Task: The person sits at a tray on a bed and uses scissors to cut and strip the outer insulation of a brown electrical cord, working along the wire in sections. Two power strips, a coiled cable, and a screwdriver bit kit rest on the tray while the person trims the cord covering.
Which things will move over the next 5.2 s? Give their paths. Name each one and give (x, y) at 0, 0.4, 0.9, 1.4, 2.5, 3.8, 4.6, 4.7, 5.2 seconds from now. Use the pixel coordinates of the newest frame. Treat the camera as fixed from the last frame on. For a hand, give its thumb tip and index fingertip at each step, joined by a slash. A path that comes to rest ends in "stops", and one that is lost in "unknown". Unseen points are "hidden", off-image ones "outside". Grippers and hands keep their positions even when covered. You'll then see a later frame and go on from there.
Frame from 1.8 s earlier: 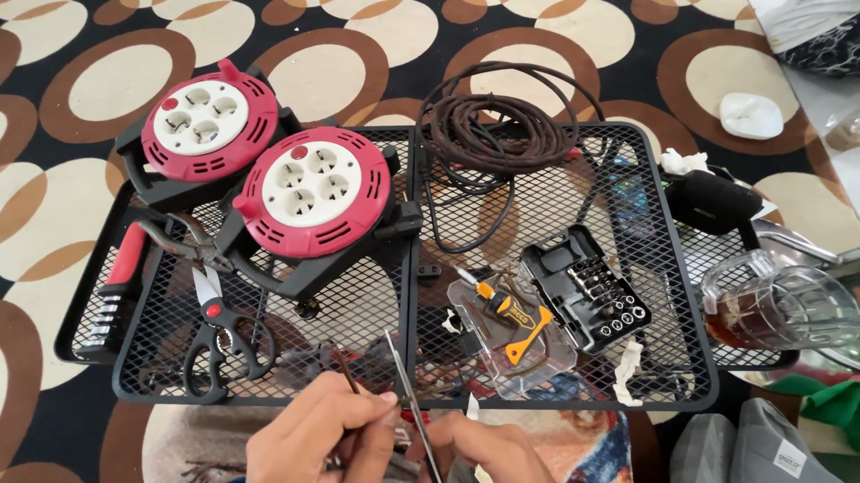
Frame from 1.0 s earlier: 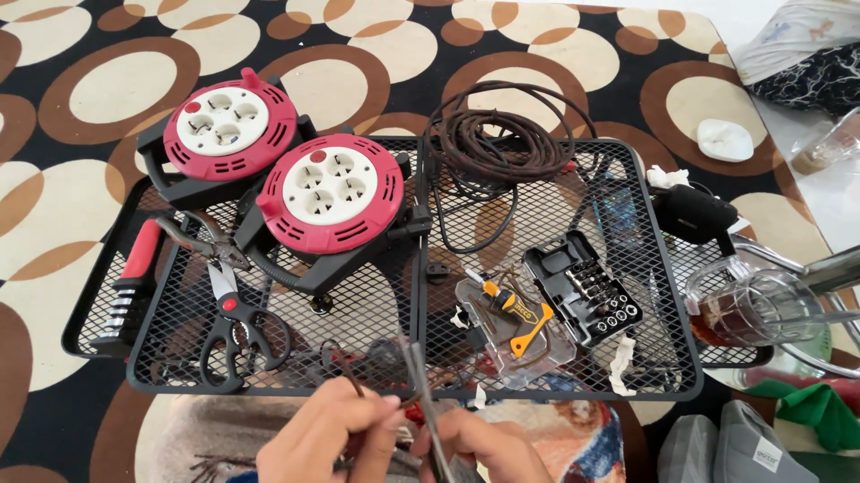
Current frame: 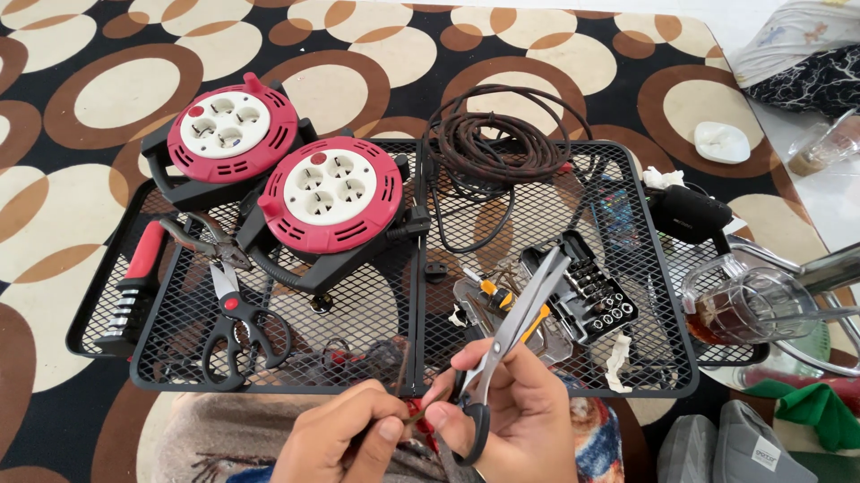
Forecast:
long silver scissors with black handles: (497, 352) (485, 357) (405, 419) (405, 416) (409, 426) (406, 431) (403, 429) stops
brown electrical cord with split end: (398, 416) (395, 412) (383, 415) (386, 417) (383, 411) (377, 418) (376, 414) stops
left hand: (396, 416)/(398, 418) (390, 411)/(389, 414) (387, 408)/(383, 409) (390, 413)/(390, 411) (389, 412)/(384, 408) (384, 419)/(379, 414) (381, 415)/(380, 412) stops
right hand: (437, 410)/(458, 364) (439, 420)/(454, 375) (425, 480)/(427, 455) outside/(424, 457) outside/(437, 472) outside/(429, 482) outside/(430, 470) stops

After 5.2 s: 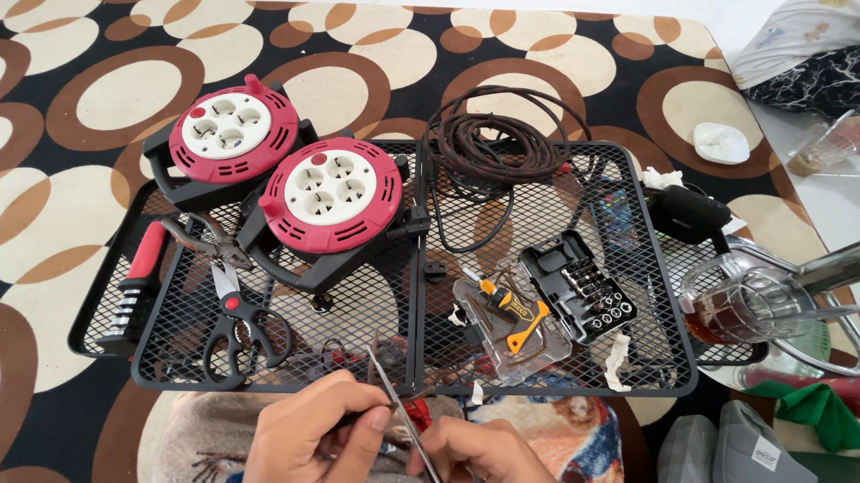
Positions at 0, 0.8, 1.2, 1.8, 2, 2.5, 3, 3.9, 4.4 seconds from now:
left hand: (379, 410)/(380, 406) (383, 415)/(376, 412) (388, 414)/(377, 414) (383, 406)/(367, 413) (389, 404)/(370, 424) (376, 403)/(367, 407) (372, 400)/(365, 397) (374, 410)/(372, 407) (378, 415)/(373, 415)
right hand: outside/(425, 471) (428, 479)/(416, 463) outside/(415, 463) outside/(420, 478) outside/(424, 482) outside/(419, 477) outside/(410, 458) stops

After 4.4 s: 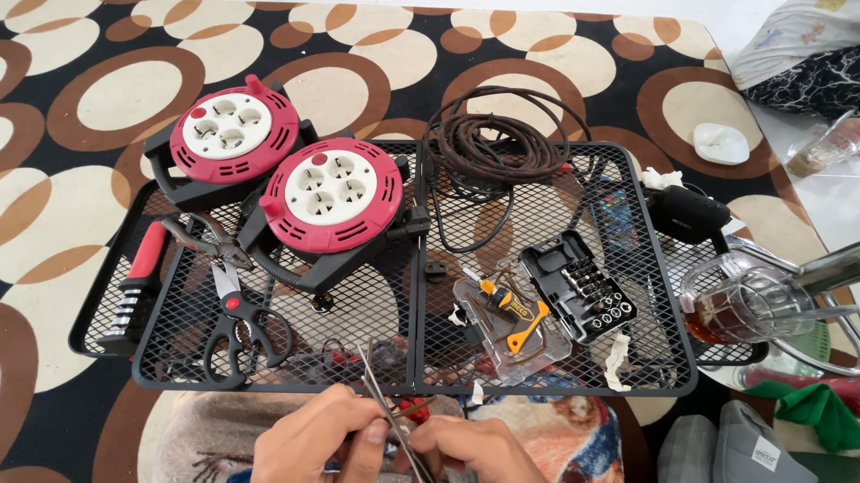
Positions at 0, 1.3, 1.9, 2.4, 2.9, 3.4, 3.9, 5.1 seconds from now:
long silver scissors with black handles: (395, 424) (395, 425) (402, 421) (404, 415) (402, 425) (420, 354) (404, 327) (408, 336)
brown electrical cord with split end: (374, 420) (371, 416) (353, 405) (360, 411) (363, 419) (292, 382) (293, 388) (369, 405)
left hand: (379, 414)/(374, 414) (372, 412)/(377, 417) (364, 400)/(360, 390) (364, 410)/(362, 402) (376, 425)/(369, 415) (298, 383)/(302, 372) (304, 391)/(310, 380) (362, 419)/(357, 407)
right hand: outside/(415, 462) outside/(420, 458) outside/(420, 466) (426, 477)/(417, 444) outside/(412, 480) (406, 392)/(432, 362) (397, 356)/(407, 344) (403, 419)/(401, 402)

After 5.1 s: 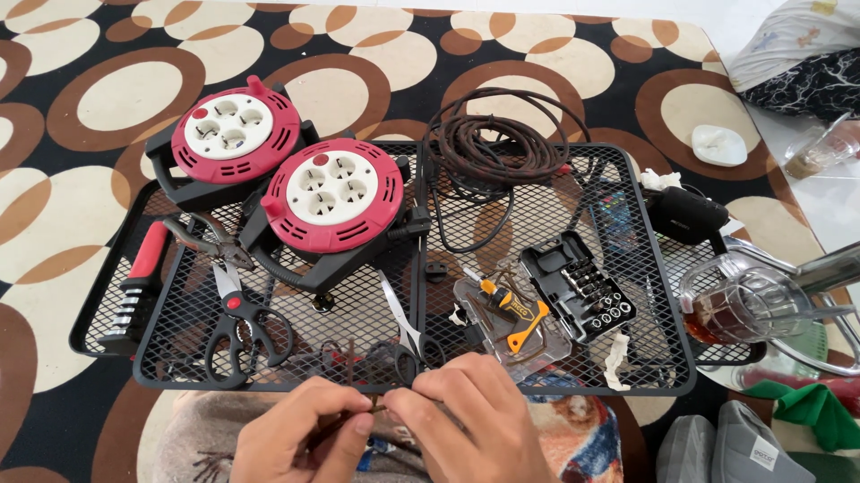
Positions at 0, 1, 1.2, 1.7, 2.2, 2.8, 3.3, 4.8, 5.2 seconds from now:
brown electrical cord with split end: (371, 404) (376, 429) (379, 431) (375, 432) (370, 438) (376, 436) (378, 437) (395, 424) (396, 424)
left hand: (363, 418)/(358, 406) (376, 461)/(374, 455) (380, 455)/(376, 445) (380, 451)/(383, 417) (360, 474)/(367, 447) (375, 467)/(371, 454) (376, 459)/(376, 447) (382, 452)/(381, 446) (381, 442)/(386, 437)
right hand: (405, 418)/(403, 400) (388, 442)/(396, 428) (389, 432)/(395, 419) (384, 468)/(393, 425) (391, 480)/(390, 456) (395, 474)/(401, 456) (393, 468)/(405, 449) (397, 431)/(409, 420) (403, 427)/(411, 419)

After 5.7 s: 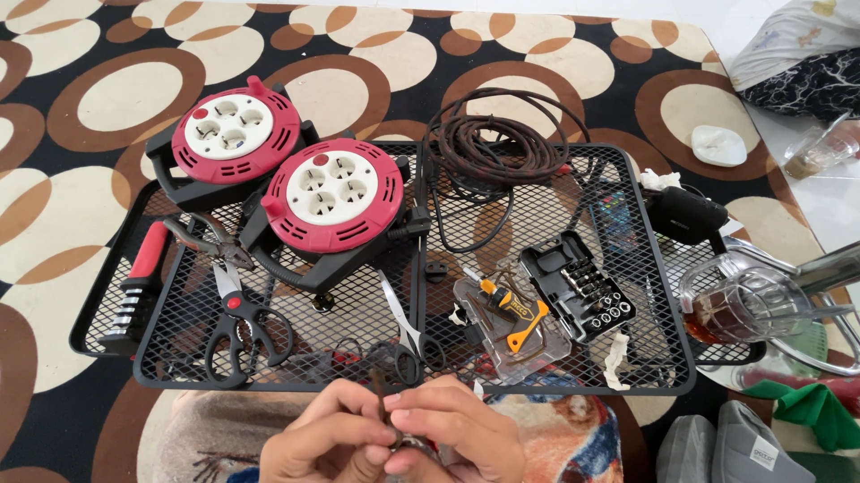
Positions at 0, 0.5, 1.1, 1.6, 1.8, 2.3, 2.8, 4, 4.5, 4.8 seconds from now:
brown electrical cord with split end: (390, 424) (391, 424) (399, 419) (402, 416) (405, 411) (388, 411) (401, 428) (413, 452) stops
left hand: (391, 448)/(388, 436) (395, 457)/(389, 405) (396, 433)/(396, 403) (395, 420)/(397, 406) (401, 421)/(403, 398) (393, 424)/(392, 409) (404, 434)/(401, 419) (419, 472)/(413, 445) (410, 474)/(408, 439) outside/(403, 454)
right hand: (386, 459)/(402, 412) (400, 446)/(407, 416) (408, 432)/(411, 409) (403, 442)/(409, 407) (412, 434)/(415, 401) (399, 437)/(402, 405) (414, 452)/(417, 426) (437, 482)/(424, 458) (443, 473)/(426, 462) (416, 470)/(423, 452)

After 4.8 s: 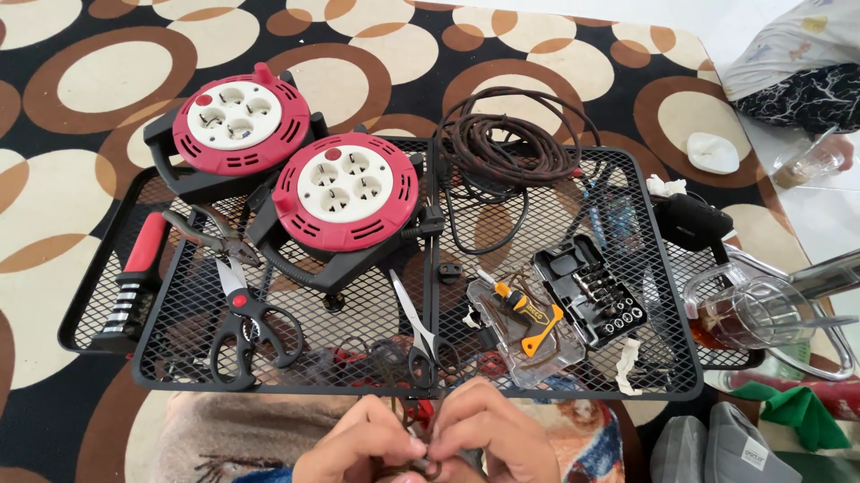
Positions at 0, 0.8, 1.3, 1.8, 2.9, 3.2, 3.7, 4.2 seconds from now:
long silver scissors with black handles: (422, 334) (422, 334) (422, 334) (422, 334) (423, 328) (426, 336) (491, 366) (406, 441)
brown electrical cord with split end: (419, 449) (425, 459) (429, 464) (426, 458) (397, 430) (392, 428) (370, 407) (377, 411)
left hand: (419, 481)/(415, 450) (427, 461)/(415, 454) (418, 477)/(412, 470) (415, 481)/(410, 478) (393, 431)/(387, 433) (386, 427)/(382, 427) (365, 410)/(359, 409) (376, 413)/(362, 415)
right hand: (430, 467)/(438, 449) (432, 463)/(449, 442) (439, 466)/(448, 456) (442, 454)/(434, 454) (426, 360)/(430, 338) (441, 362)/(440, 345) (491, 429)/(497, 382) (424, 468)/(424, 468)

